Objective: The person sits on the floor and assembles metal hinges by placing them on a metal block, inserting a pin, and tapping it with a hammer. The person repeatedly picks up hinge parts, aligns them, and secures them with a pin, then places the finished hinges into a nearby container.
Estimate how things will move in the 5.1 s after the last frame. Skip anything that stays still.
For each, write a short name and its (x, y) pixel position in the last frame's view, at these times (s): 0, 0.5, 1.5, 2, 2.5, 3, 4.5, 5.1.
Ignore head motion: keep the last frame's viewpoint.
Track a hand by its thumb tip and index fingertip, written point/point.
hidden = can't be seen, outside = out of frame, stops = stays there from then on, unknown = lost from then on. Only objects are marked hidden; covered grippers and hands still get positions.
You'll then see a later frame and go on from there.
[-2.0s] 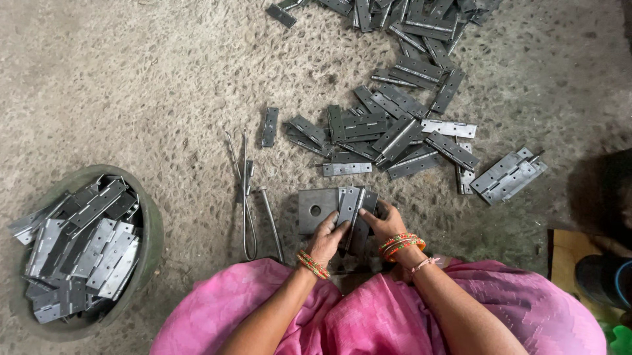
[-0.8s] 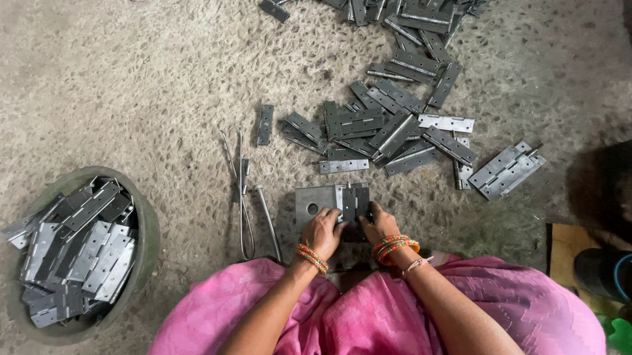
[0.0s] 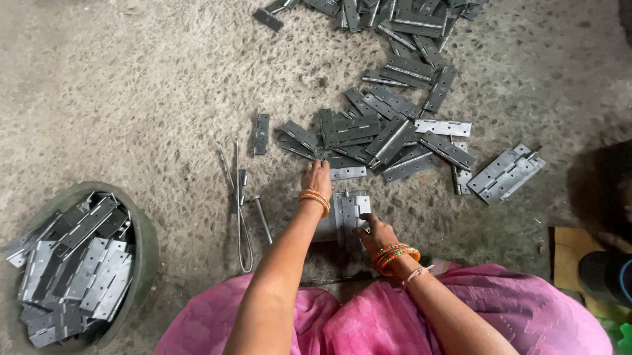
stack of steel hinges: (353, 215) (350, 218) (351, 208) (347, 206) (385, 193) (358, 210) (358, 219) (360, 212)
steel hinge: (346, 171) (331, 176) (319, 196) (341, 204) (376, 187) (341, 208) hidden hidden
steel hinge: (502, 173) (502, 173) (502, 173) (502, 173) (502, 173) (502, 173) (520, 162) (529, 150)
left hand: (331, 181)/(325, 161) (319, 187)/(313, 181) (317, 213)/(311, 208) (344, 216)/(330, 221) (366, 202)/(371, 198) (336, 209)/(331, 205) (356, 241)/(349, 231) (353, 216)/(346, 208)
right hand: (357, 227)/(362, 213) (356, 226)/(361, 212) (366, 214)/(365, 200) (355, 178)/(344, 190) (398, 171)/(389, 169) (358, 197)/(360, 193) (506, 169)/(524, 172) (539, 153)/(549, 147)

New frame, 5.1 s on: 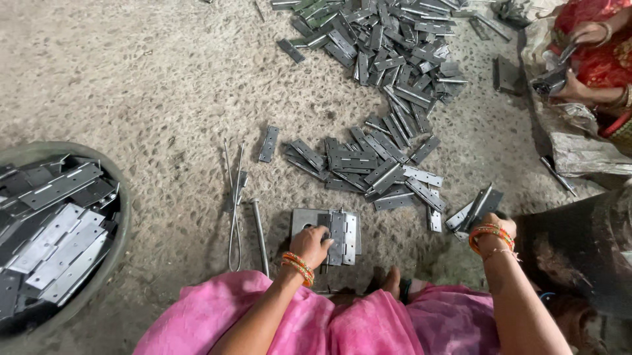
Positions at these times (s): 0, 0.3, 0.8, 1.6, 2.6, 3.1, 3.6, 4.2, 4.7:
stack of steel hinges: (339, 238) (340, 236) (338, 230) (339, 239) (340, 220) hidden hidden (341, 232) (342, 233)
steel hinge: (481, 209) (374, 212) (333, 234) hidden hidden hidden hidden hidden hidden
steel hinge: (461, 220) (461, 220) (461, 220) (461, 220) hidden hidden hidden (321, 213) (333, 229)
left hand: (332, 240)/(325, 232) (337, 220)/(331, 216) (335, 230)/(322, 220) (333, 256)/(325, 238) (338, 233)/(333, 231) unknown
right hand: (480, 215)/(487, 213) (383, 210)/(379, 202) (340, 235)/(338, 221) (429, 223)/(440, 216) unknown

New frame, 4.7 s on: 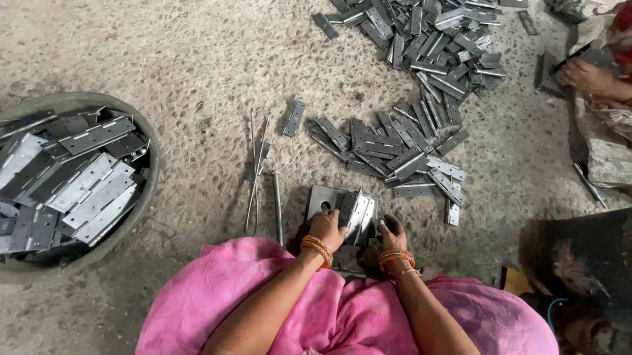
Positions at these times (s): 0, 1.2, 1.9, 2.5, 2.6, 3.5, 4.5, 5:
small metal hammer: (278, 207) (278, 207) (278, 207) (278, 207) (278, 207) (278, 207) (279, 201) (298, 172)
stack of steel hinges: (357, 217) (358, 215) (347, 224) (359, 210) (357, 209) (356, 217) (347, 206) (349, 207)
left hand: (348, 227)/(338, 214) (361, 231)/(345, 203) (354, 239)/(332, 213) (352, 221)/(345, 197) (355, 221)/(345, 194) (357, 226)/(350, 196) (282, 222)/(274, 219) (290, 193)/(292, 193)
right hand: (379, 215)/(384, 210) (350, 211)/(381, 219) (340, 223)/(355, 231) (350, 215)/(364, 206) (346, 217)/(362, 205) (345, 225)/(350, 204) (333, 209)/(340, 192) (334, 209)/(341, 193)

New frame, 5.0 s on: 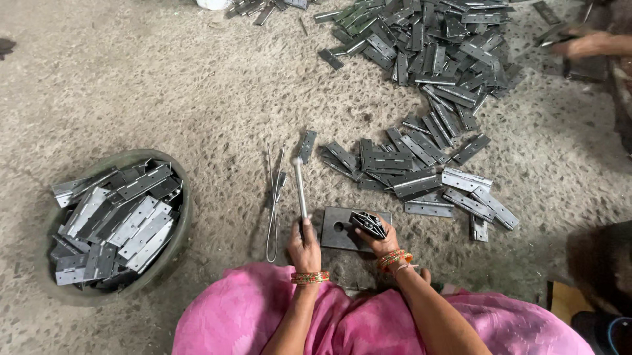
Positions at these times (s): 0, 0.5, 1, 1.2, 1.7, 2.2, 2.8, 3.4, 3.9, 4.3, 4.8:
small metal hammer: (302, 197) (355, 208) (334, 180) (367, 203) (359, 186) (359, 203) (360, 226) (362, 226) (371, 224) (382, 194) (373, 219)
left hand: (304, 217)/(308, 217) (348, 230)/(345, 220) (332, 226)/(331, 211) (354, 234)/(351, 218) (352, 228)/(346, 209) (350, 233)/(345, 220) (353, 249)/(348, 238) (355, 249)/(349, 241) (361, 247)/(358, 234) (366, 235)/(363, 217) (364, 247)/(358, 239)
right hand: (353, 229)/(359, 212) (355, 228)/(361, 211) (357, 227)/(362, 212) (358, 227)/(362, 213) (360, 226)/(364, 211) (359, 226)/(363, 211) (362, 228)/(365, 218) stops

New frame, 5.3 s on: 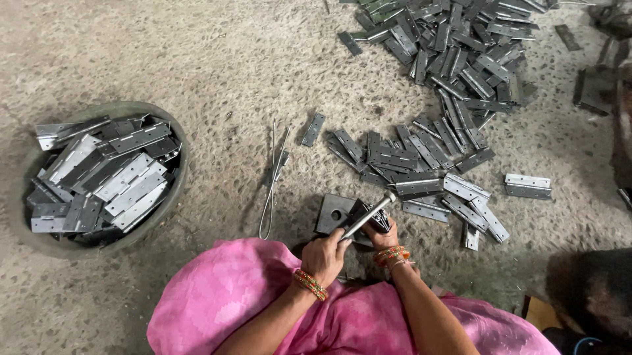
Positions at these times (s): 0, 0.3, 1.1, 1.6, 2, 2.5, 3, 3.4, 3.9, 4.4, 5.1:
small metal hammer: (365, 218) (389, 202) (375, 227) (357, 209) (291, 200) (318, 209) stops
stack of steel hinges: (373, 218) (373, 219) (371, 217) (376, 219) (372, 217) (367, 223) (365, 234) (371, 233) outside hidden hidden
left hand: (350, 237)/(344, 231) (359, 232)/(357, 220) (357, 243)/(350, 238) (346, 228)/(340, 227) (294, 204)/(294, 210) (340, 223)/(340, 199) (354, 231)/(349, 218) (352, 222)/(351, 229) (339, 222)/(347, 230) (346, 233)/(351, 239) (366, 235)/(365, 229)
right hand: (357, 219)/(362, 213) (359, 220)/(362, 213) (359, 220)/(362, 218) (361, 220)/(366, 211) (358, 220)/(364, 212) (355, 229)/(364, 215) (362, 237)/(362, 240) (380, 234)/(373, 233) outside outside (397, 228)/(401, 223)

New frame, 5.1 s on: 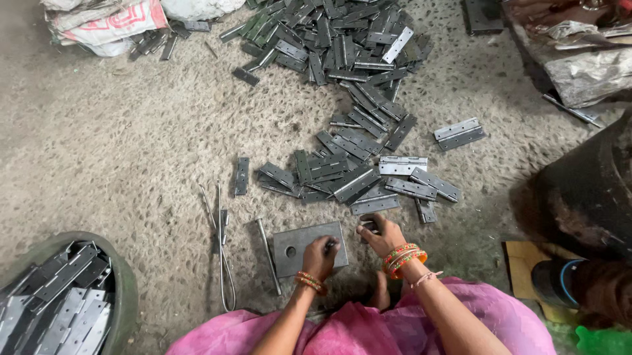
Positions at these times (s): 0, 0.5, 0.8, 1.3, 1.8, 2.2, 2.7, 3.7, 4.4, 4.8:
small bunch of steel hinges: (357, 184) (357, 184) (347, 185) (393, 211) (430, 192) (435, 190) (431, 194) (379, 209) (398, 200) (394, 202)
left hand: (339, 246)/(336, 241) (344, 205)/(342, 186) (336, 199)/(332, 198) (361, 219)/(361, 215) (364, 229)/(363, 214) (377, 215)/(378, 203) (375, 230)/(377, 221) (343, 182)/(342, 175) (362, 197)/(376, 184) (362, 197)/(375, 185)
right hand: (361, 228)/(365, 220) (361, 226)/(365, 219) (364, 222)/(363, 217) (382, 202)/(388, 200) (427, 184)/(430, 186) (432, 184)/(435, 184) (428, 188)/(430, 188) (368, 197)/(368, 198) (377, 195)/(376, 192) (374, 196)/(373, 193)

